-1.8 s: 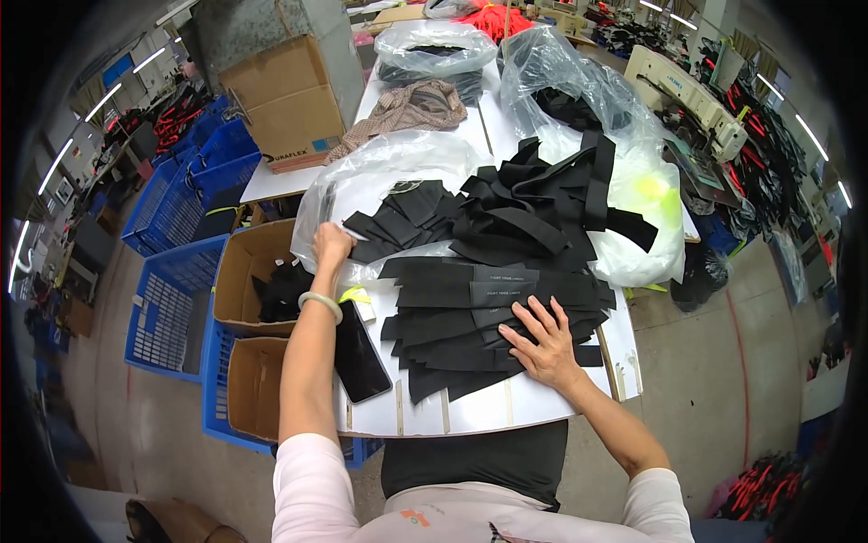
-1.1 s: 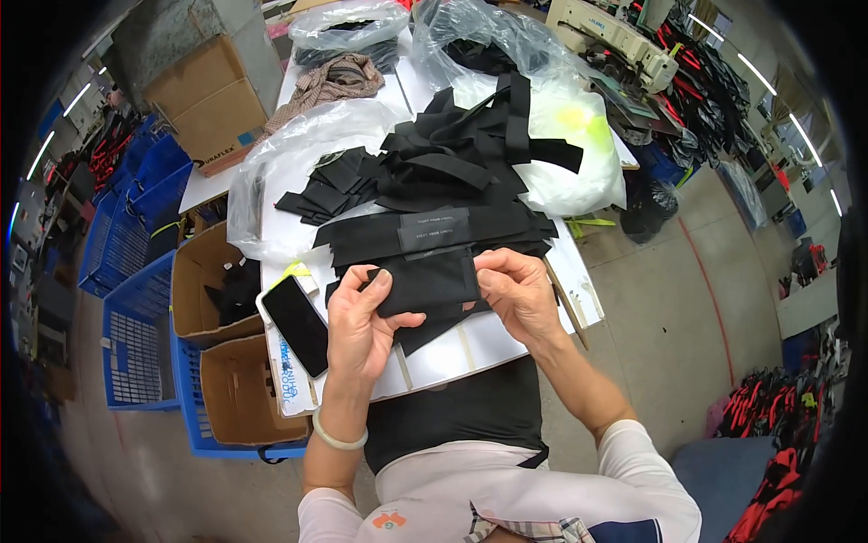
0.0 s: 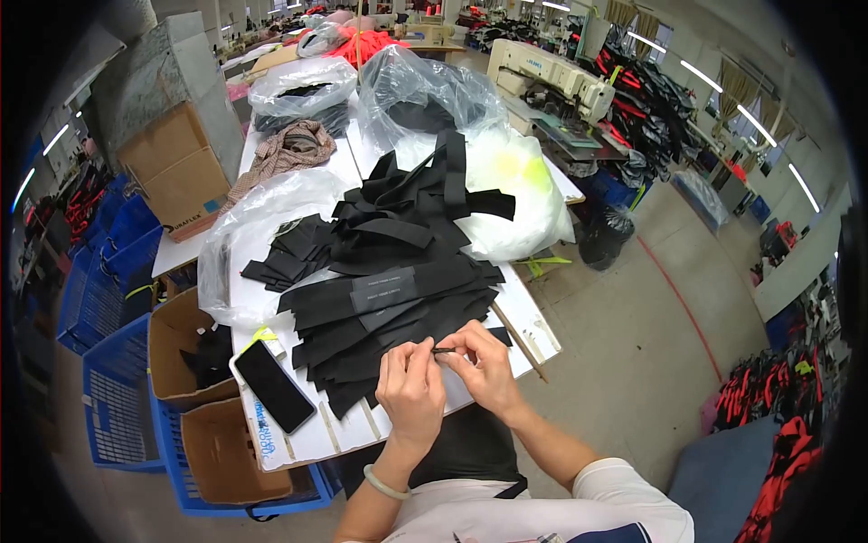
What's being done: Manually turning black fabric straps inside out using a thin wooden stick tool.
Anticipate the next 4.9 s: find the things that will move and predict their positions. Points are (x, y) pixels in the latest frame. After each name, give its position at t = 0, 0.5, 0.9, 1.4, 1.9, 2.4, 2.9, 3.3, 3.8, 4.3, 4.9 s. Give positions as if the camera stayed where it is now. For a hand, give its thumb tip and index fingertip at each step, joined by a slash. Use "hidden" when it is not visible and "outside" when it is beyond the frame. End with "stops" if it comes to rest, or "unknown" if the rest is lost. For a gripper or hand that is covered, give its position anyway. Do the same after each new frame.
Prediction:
small black fabric sleeve: (442, 350) (423, 359) (407, 330) (417, 332) (452, 331) (420, 345) (380, 357) (392, 370) (385, 369) (393, 374) (408, 387)
left hand: (427, 359)/(429, 343) (422, 366)/(429, 362) (416, 359)/(421, 354) (405, 356)/(397, 341) (447, 355)/(443, 351) (412, 357)/(424, 358) (370, 362)/(375, 372) (375, 362)/(381, 379) (374, 366)/(376, 381) (385, 375)/(383, 377) (399, 397)/(401, 387)
right hand: (449, 355)/(448, 346) (436, 361)/(437, 360) (436, 344)/(440, 328) (445, 338)/(447, 323) (463, 346)/(472, 315) (441, 361)/(444, 330) (402, 374)/(396, 327) (408, 375)/(405, 343) (401, 377)/(395, 341) (409, 373)/(400, 353) (416, 389)/(413, 364)

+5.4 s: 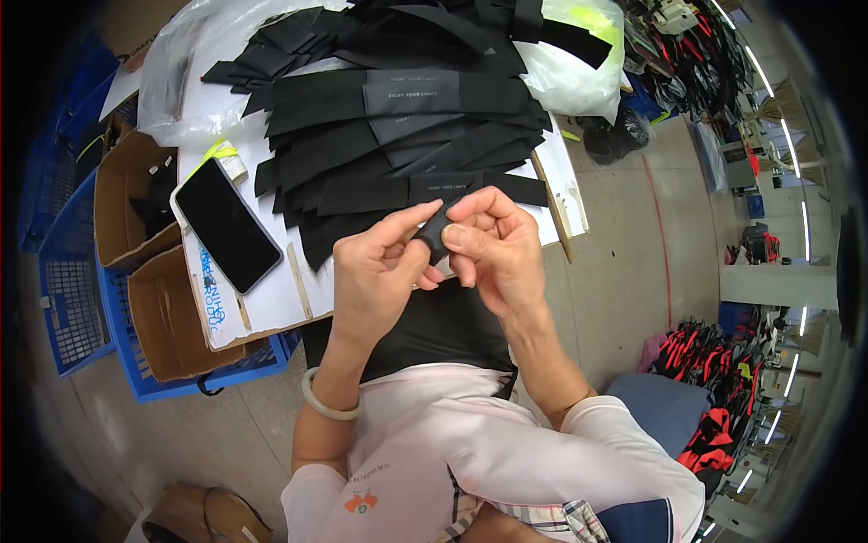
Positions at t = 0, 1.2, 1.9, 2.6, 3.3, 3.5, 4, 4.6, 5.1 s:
small black fabric sleeve: (434, 235) (435, 193) (464, 203) (457, 229) (423, 266) (399, 233) (420, 217) (398, 211) (401, 204)
left hand: (420, 240)/(433, 207) (411, 202)/(421, 186) (437, 221)/(456, 181) (411, 220)/(440, 196) (434, 207)/(451, 216) (442, 202)/(452, 229) (393, 165)/(440, 218) (422, 177)/(446, 218) (416, 169)/(440, 209)
right hand: (455, 233)/(459, 215) (470, 206)/(480, 188) (498, 193)/(500, 192) (500, 226)/(481, 267) (416, 284)/(421, 304) (411, 267)/(412, 283) (425, 222)/(413, 223) (430, 242)/(444, 287) (420, 232)/(417, 219)

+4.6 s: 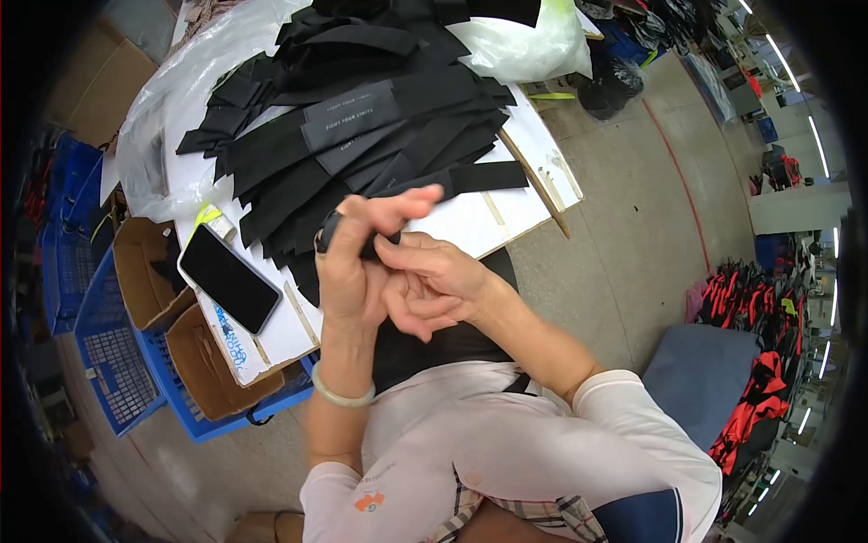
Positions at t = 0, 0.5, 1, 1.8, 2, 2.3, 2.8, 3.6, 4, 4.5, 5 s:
small black fabric sleeve: (347, 240) (360, 228) (364, 204) (386, 229) (354, 208) (350, 223) (335, 202) (403, 169) (372, 170) (381, 198) (298, 182)
thin wooden stick: (532, 176) (532, 176) (532, 176) (532, 176) (532, 176) (532, 176) (532, 176) (531, 227) (491, 243) (418, 223) (423, 239)
left hand: (360, 202)/(395, 234) (365, 191)/(393, 224) (397, 210)/(422, 197) (388, 192)/(394, 199) (399, 193)/(403, 196) (326, 171)/(349, 203) (373, 183)/(380, 229) (388, 123)/(404, 158) (372, 131)/(390, 167) (437, 179)/(455, 235) (326, 155)/(378, 206)
right hand: (387, 260)/(410, 300) (388, 248)/(381, 237) (419, 254)/(393, 215) (431, 285)/(407, 253) (401, 263)/(385, 238) (404, 278)/(376, 235) (385, 264)/(375, 246) (616, 304)/(616, 300) (594, 313)/(594, 306) (536, 308)/(525, 285) (545, 307)/(534, 287)

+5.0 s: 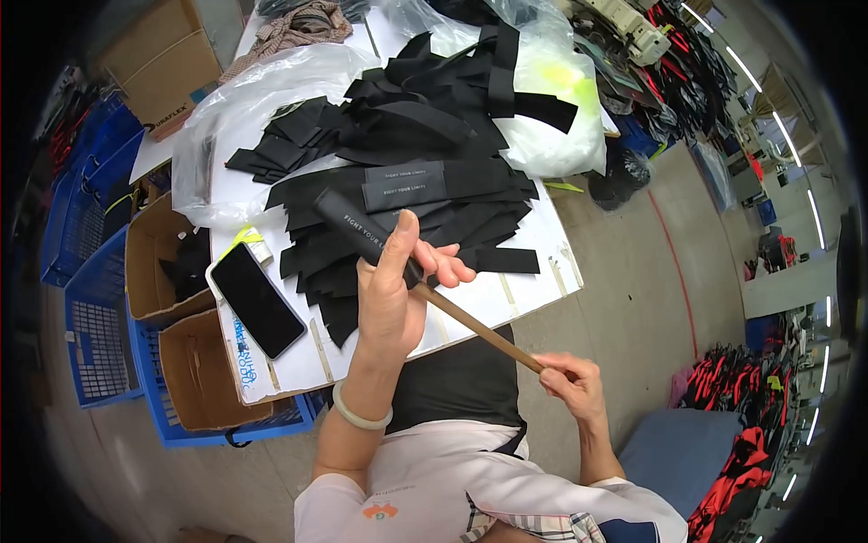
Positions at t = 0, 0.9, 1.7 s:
small black fabric sleeve: (366, 235) (406, 235) (494, 309)
thin wooden stick: (445, 304) (458, 297) (540, 239)
left hand: (396, 220)/(427, 270) (383, 217)/(424, 207) (499, 308)/(517, 326)
right hand: (541, 374)/(533, 357) (539, 370)/(532, 356) (508, 277)/(498, 264)

